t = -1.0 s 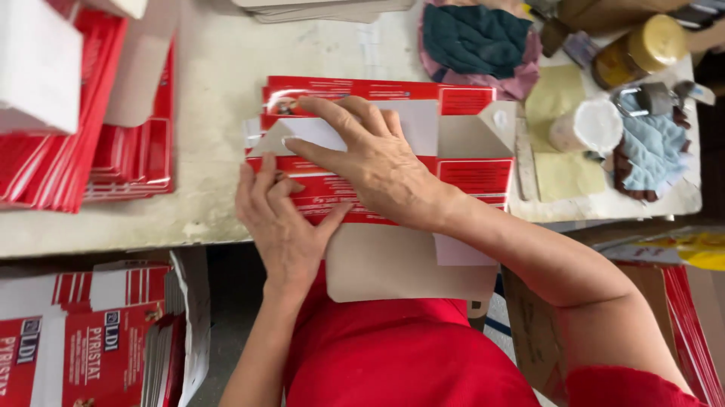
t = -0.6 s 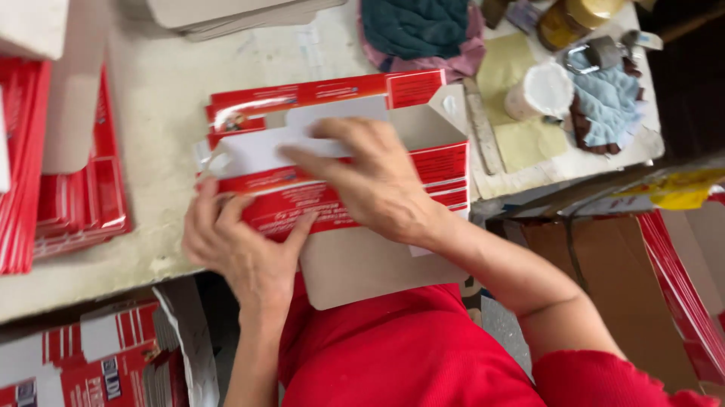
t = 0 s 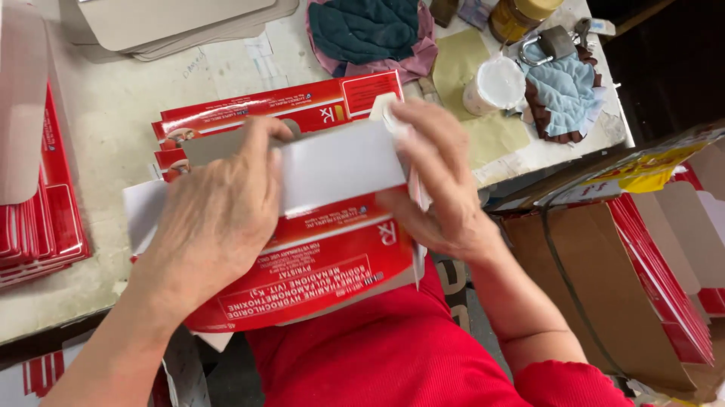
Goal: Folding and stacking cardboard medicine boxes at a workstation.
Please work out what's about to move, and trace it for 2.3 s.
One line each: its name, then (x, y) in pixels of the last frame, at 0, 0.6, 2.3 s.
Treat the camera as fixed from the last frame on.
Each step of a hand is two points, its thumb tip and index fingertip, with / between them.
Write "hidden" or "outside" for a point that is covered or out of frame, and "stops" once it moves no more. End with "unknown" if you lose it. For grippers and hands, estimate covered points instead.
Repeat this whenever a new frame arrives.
red and white cardboard medicine box: (297, 230) (297, 230) (292, 216)
left hand: (271, 163)/(273, 139) (346, 232)/(322, 242) (309, 175)/(275, 129)
right hand: (358, 204)/(407, 108) (296, 149)/(221, 85) (215, 18)/outside

